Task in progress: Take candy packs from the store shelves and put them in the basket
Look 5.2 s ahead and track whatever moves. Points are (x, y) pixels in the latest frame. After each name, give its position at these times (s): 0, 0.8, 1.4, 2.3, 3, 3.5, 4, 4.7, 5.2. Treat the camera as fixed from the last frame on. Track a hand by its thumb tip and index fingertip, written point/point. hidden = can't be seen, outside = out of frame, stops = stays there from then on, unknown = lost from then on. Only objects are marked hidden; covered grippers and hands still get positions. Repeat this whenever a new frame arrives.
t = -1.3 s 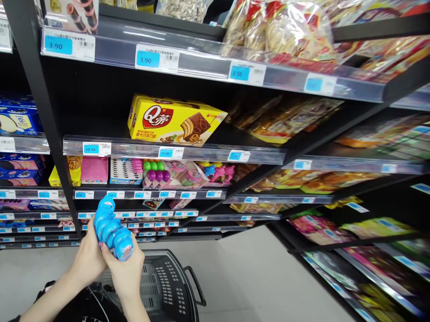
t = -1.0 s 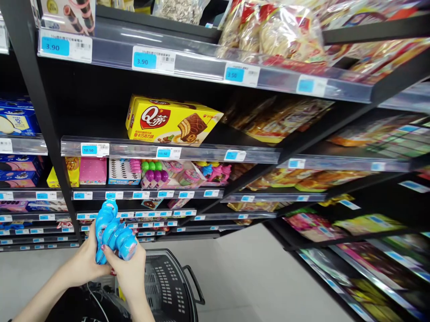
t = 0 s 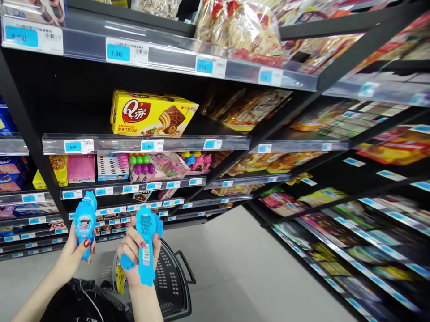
bunch of blue spoon-shaped candy packs: (144, 240) (140, 234) (105, 230) (127, 234) (143, 237) (137, 238) (129, 228) (108, 222) (115, 220)
left hand: (88, 234)/(89, 225) (93, 234)/(89, 220) (99, 236)/(81, 218) (100, 238)/(94, 221) (89, 225)/(88, 223) (90, 226)/(86, 222) (90, 224)/(87, 219) (97, 227)/(84, 211) (101, 243)/(93, 208)
right hand: (153, 231)/(137, 221) (136, 241)/(129, 225) (100, 235)/(113, 221) (131, 229)/(122, 222) (148, 229)/(132, 223) (145, 231)/(131, 221) (115, 232)/(115, 223) (99, 227)/(108, 227) (105, 223)/(110, 219)

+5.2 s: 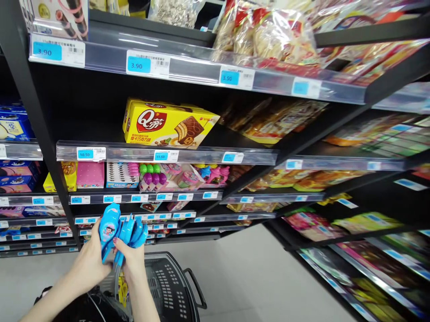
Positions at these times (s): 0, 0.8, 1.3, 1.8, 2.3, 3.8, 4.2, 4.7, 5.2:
bunch of blue spoon-shaped candy packs: (122, 232) (152, 246) (147, 263) (132, 240) (136, 243) (158, 257) (178, 287) (178, 287) (172, 282)
left hand: (107, 255)/(100, 217) (97, 228)/(104, 236) (103, 237)/(99, 219) (110, 241)/(109, 223) (114, 247)/(115, 231) (101, 236)/(101, 237) (108, 244)/(108, 244) (125, 260)/(115, 244) (121, 254)/(108, 231)
right hand: (112, 235)/(117, 229) (160, 237)/(147, 219) (155, 262)/(139, 238) (120, 239)/(129, 229) (124, 241)/(137, 227) (170, 250)/(154, 226) (194, 305)/(175, 254) (194, 295)/(173, 254) (187, 288)/(168, 249)

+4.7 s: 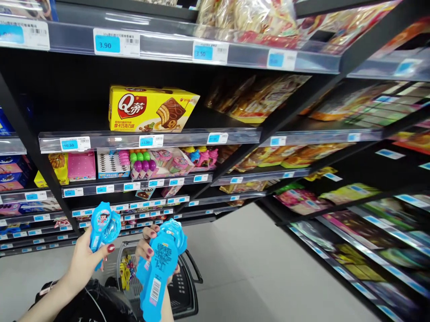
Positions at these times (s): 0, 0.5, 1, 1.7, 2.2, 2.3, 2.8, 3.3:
bunch of blue spoon-shaped candy packs: (162, 259) (158, 255) (153, 254) (147, 248) stops
left hand: (113, 241)/(106, 228) (111, 237)/(100, 218) (101, 222)/(99, 219) (91, 230)/(96, 223) (98, 226)/(98, 207) (97, 225)/(96, 205) (106, 223)/(102, 220) (102, 218)/(102, 217)
right hand: (176, 264)/(159, 232) (170, 259)/(154, 228) (166, 258)/(150, 229) (161, 252)/(142, 230) (162, 246)/(149, 226) (162, 246)/(149, 225) (161, 245)/(147, 225) (159, 242)/(147, 227)

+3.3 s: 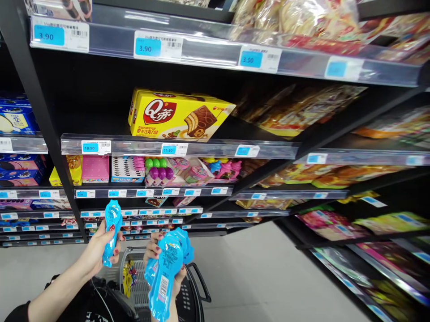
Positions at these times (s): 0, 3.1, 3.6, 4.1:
bunch of blue spoon-shaped candy packs: (168, 264) (130, 281) stops

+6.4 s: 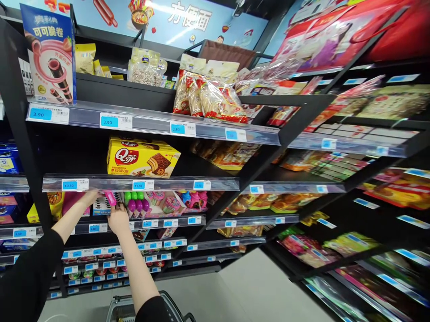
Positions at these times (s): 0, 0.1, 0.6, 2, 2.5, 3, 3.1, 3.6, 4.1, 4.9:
bunch of pink spoon-shaped candy packs: (110, 197) (106, 205) (104, 253) (99, 264) (88, 259) (91, 257) (91, 258) (88, 261) (97, 264) (124, 269)
right hand: (109, 214)/(112, 202) (112, 216)/(111, 207) (105, 268)/(109, 249) (111, 287)/(109, 273) unknown

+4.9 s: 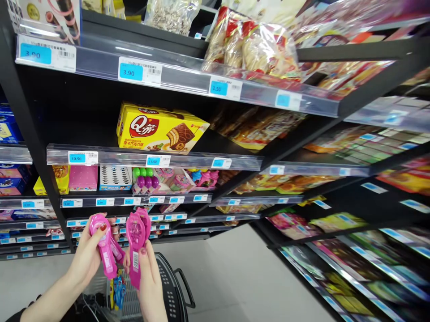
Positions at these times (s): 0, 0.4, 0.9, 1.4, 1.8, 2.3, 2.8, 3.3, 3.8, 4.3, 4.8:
bunch of pink spoon-shaped candy packs: (136, 241) (148, 249) (154, 258) (111, 241) (109, 237) (115, 240) (139, 244) (147, 254) (145, 250) (118, 238) (111, 237)
left hand: (106, 223)/(103, 213) (99, 219)/(97, 208) (101, 221)/(99, 210) (105, 225)/(100, 214) (100, 223)/(103, 220) (108, 223)/(108, 217) (104, 218)/(103, 211) (101, 216)/(100, 208) (100, 216)/(101, 208) (99, 218)/(99, 204) (101, 224)/(102, 215)
right hand: (141, 246)/(131, 244) (156, 243)/(145, 262) (165, 266)/(144, 287) (118, 257)/(121, 237) (110, 251)/(114, 235) (116, 249)/(118, 233) (137, 255)/(129, 246) (157, 258)/(133, 251) (153, 253)/(132, 247) (118, 257)/(121, 239) (114, 251)/(115, 235)

